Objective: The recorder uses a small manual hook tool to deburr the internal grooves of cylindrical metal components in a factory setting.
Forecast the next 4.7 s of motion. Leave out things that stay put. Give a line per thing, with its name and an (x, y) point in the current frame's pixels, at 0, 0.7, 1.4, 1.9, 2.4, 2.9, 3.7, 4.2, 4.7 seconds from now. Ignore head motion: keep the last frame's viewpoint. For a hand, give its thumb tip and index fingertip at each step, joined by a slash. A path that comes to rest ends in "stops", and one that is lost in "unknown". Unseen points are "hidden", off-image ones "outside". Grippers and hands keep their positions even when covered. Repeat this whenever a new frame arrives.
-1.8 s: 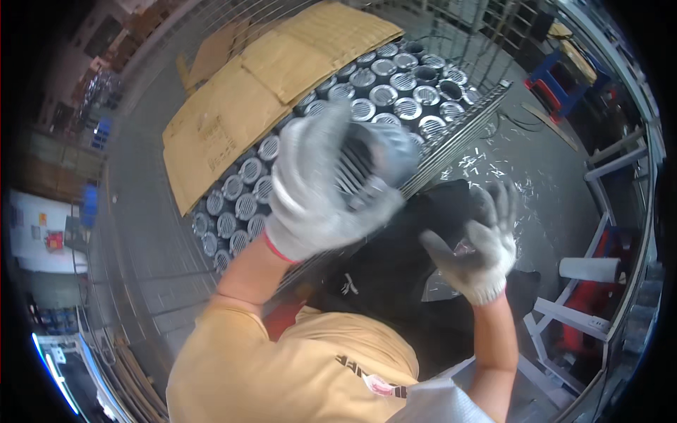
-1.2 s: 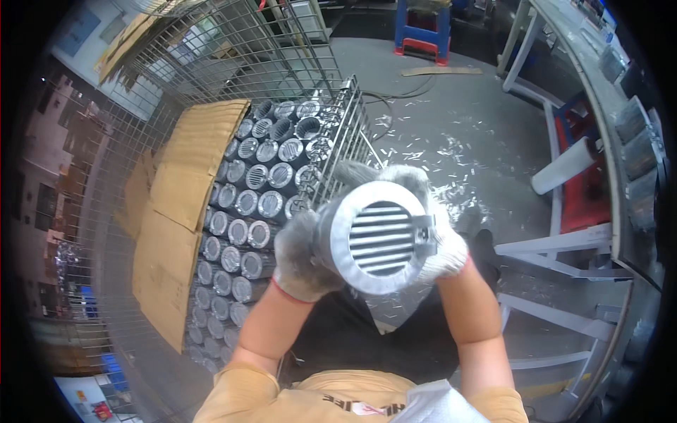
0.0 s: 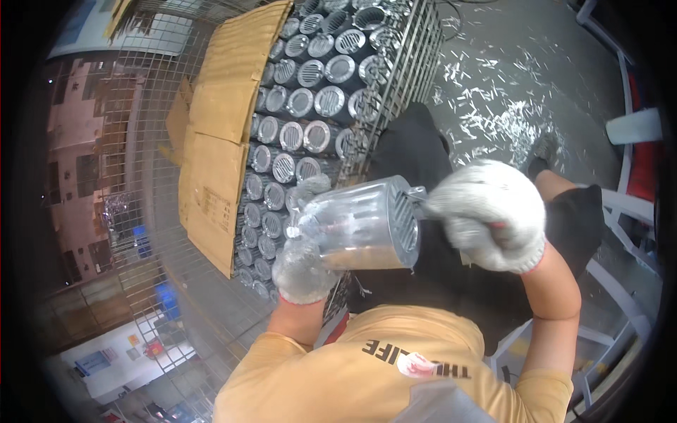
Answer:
slotted metal cylinder: (358, 225) (370, 279) (361, 280) (388, 250) (433, 212) (463, 281) (423, 274) (379, 269) (383, 275)
red-handled deburring tool: (450, 213) (458, 317) (434, 300) (496, 324) (516, 199) hidden hidden (489, 267) (446, 293)
left hand: (305, 239)/(323, 178) (320, 295)/(339, 232) (305, 283)/(344, 219) (347, 220)/(408, 193) (326, 193)/(293, 140) (315, 174)/(360, 151) (337, 204)/(415, 200) (316, 273)/(367, 210) (329, 296)/(363, 222)
right hand: (456, 203)/(437, 184) (463, 310)/(452, 304) (433, 300)/(418, 297) (456, 367)/(497, 284) (434, 267)/(514, 145) (528, 286)/(535, 234) (448, 346)/(465, 284) (521, 278)/(521, 259) (461, 333)/(455, 313)

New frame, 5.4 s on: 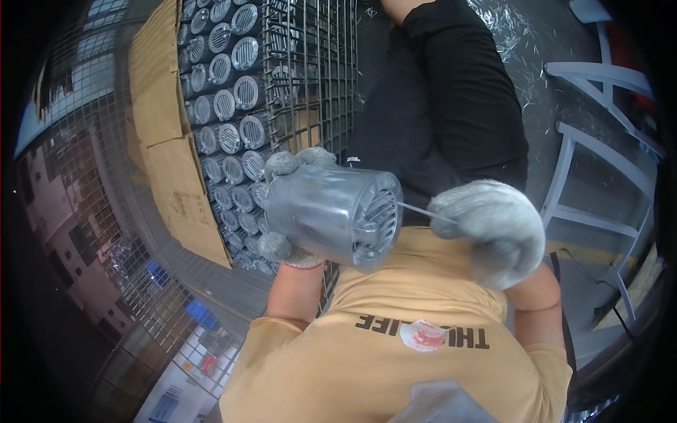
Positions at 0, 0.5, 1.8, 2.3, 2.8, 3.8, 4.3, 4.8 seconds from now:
red-handled deburring tool: (432, 215) (465, 208) (430, 218) (457, 223) (427, 216) (418, 207) (471, 218) (445, 235)
left hand: (273, 247)/(292, 164) (269, 229)/(286, 166) (263, 261)/(285, 157) (274, 229)/(281, 157) (264, 256)/(285, 155) (300, 235)/(311, 165) (265, 211)/(297, 162) (273, 201)/(305, 162)
right hand: (468, 243)/(450, 231) (470, 204)/(468, 197) (485, 226)/(473, 218) (511, 221)/(488, 221) (475, 231)/(449, 203) (464, 224)/(453, 206) (531, 236)/(510, 214) (480, 276)/(457, 251)

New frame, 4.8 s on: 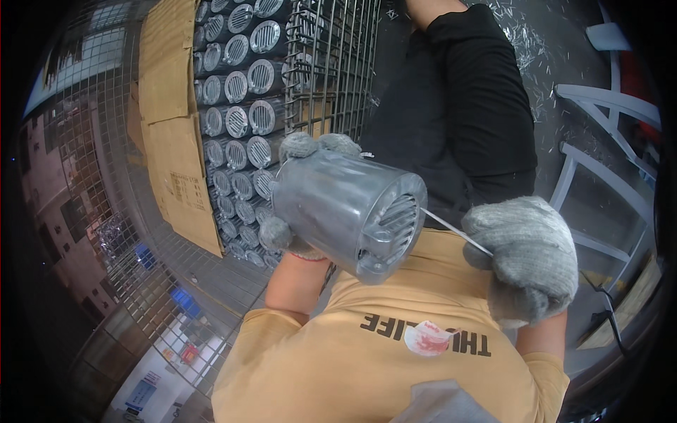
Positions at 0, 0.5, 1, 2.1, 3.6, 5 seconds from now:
slotted metal cylinder: (349, 214) (346, 210) (316, 149) hidden hidden hidden
slotted metal cylinder: hidden hidden hidden hidden (305, 69) (420, 202)
red-handled deburring tool: (463, 235) (440, 216) (463, 62) hidden hidden (499, 141)
left hand: (282, 189)/(320, 151) (293, 215)/(306, 161) (306, 127)/(348, 99) outside (306, 70)/(310, 48) (369, 209)/(408, 111)
right hand: (494, 277)/(475, 250) (452, 243)/(435, 214) (462, 218)/(468, 139) unknown

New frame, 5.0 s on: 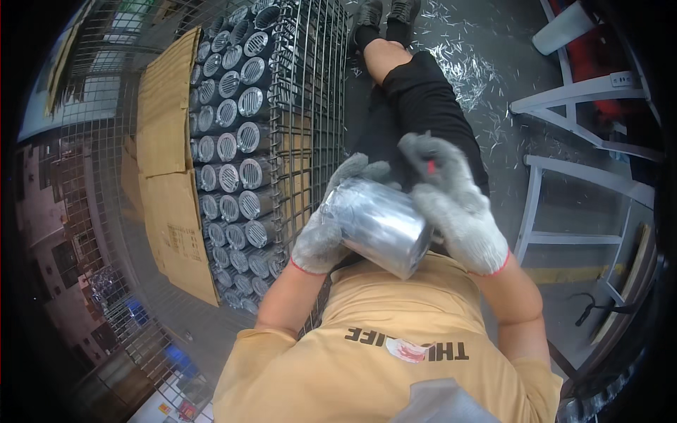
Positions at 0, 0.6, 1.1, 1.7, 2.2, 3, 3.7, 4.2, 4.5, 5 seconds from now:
slotted metal cylinder: (378, 226) (337, 234) (329, 239) (336, 234) (336, 239) (333, 240) (335, 227) stops
red-handled deburring tool: (431, 166) (429, 212) (388, 247) (457, 213) (409, 245) (398, 239) (409, 235) (417, 236) (407, 242) (398, 242)
left hand: (335, 233)/(363, 159) (266, 239)/(321, 189) (272, 234)/(315, 189) (261, 230)/(312, 183) (269, 241)/(312, 184) (261, 237)/(314, 184) (278, 226)/(318, 183) (278, 229)/(310, 180) (287, 232)/(310, 178) (287, 227)/(317, 182)
right hand: (416, 200)/(420, 147) (494, 251)/(463, 218) (433, 293)/(415, 265) (529, 248)/(488, 233) (443, 306)/(413, 272) (425, 278)/(407, 250) (444, 238)/(425, 236) (453, 248)/(436, 236) (438, 253)/(420, 240) (430, 267)/(408, 245)

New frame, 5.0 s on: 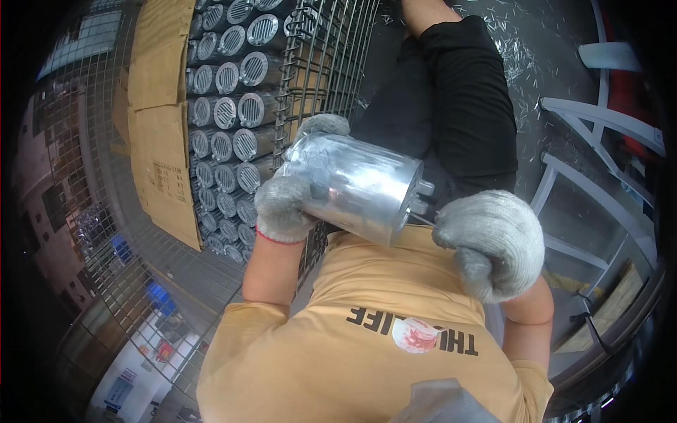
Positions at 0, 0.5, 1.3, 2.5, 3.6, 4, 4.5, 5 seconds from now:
slotted metal cylinder: (357, 188) (351, 184) (346, 178) (371, 189) (383, 195) (495, 167) (553, 195) (398, 178)
red-handled deburring tool: (428, 222) (435, 221) (470, 216) (467, 204) (471, 222) (579, 186) (542, 190) (513, 192)
left hand: (296, 181)/(335, 127) (278, 190)/(319, 110) (281, 184)/(318, 108) (290, 180)/(352, 130) (296, 167)/(377, 127) (357, 70)/(455, 87) (384, 184)/(331, 77) (318, 161)/(391, 134)
right hand: (456, 256)/(443, 230) (447, 251)/(438, 219) (501, 228)/(489, 199) (511, 261)/(492, 227) (539, 255)/(512, 215) (499, 235)/(582, 125) (572, 224)/(587, 171) (500, 240)/(507, 178)

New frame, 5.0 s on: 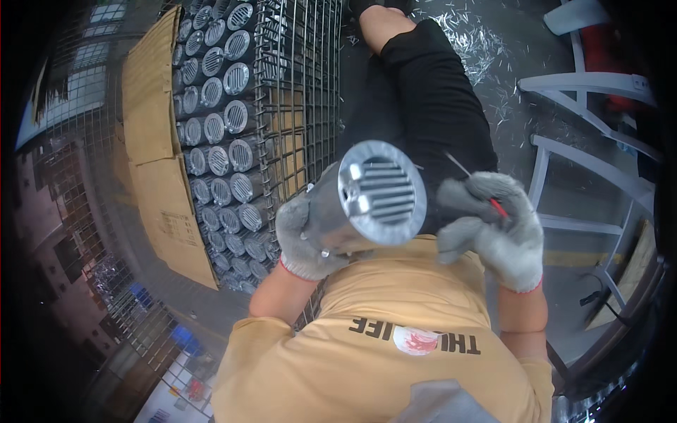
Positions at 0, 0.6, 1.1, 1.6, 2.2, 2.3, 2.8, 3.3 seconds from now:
slotted metal cylinder: (365, 201) (358, 246) (364, 244) (354, 238) (348, 244) (346, 236) stops
red-handled deburring tool: (481, 190) (450, 236) (440, 226) (434, 249) (470, 236) (448, 245) (438, 235) (439, 257)
left hand: (288, 202)/(356, 161) (291, 239)/(343, 187) (303, 232)/(350, 184) (295, 234)/(333, 178) (264, 231)/(326, 178) (266, 225)/(327, 175) (269, 226)/(328, 172) (253, 229)/(315, 169)
right hand: (476, 240)/(473, 178) (486, 275)/(471, 241) (470, 258)/(458, 231) (452, 293)/(441, 270) (514, 227)/(487, 230) (502, 261)/(474, 253) (470, 272)/(455, 248) (460, 275)/(461, 268)

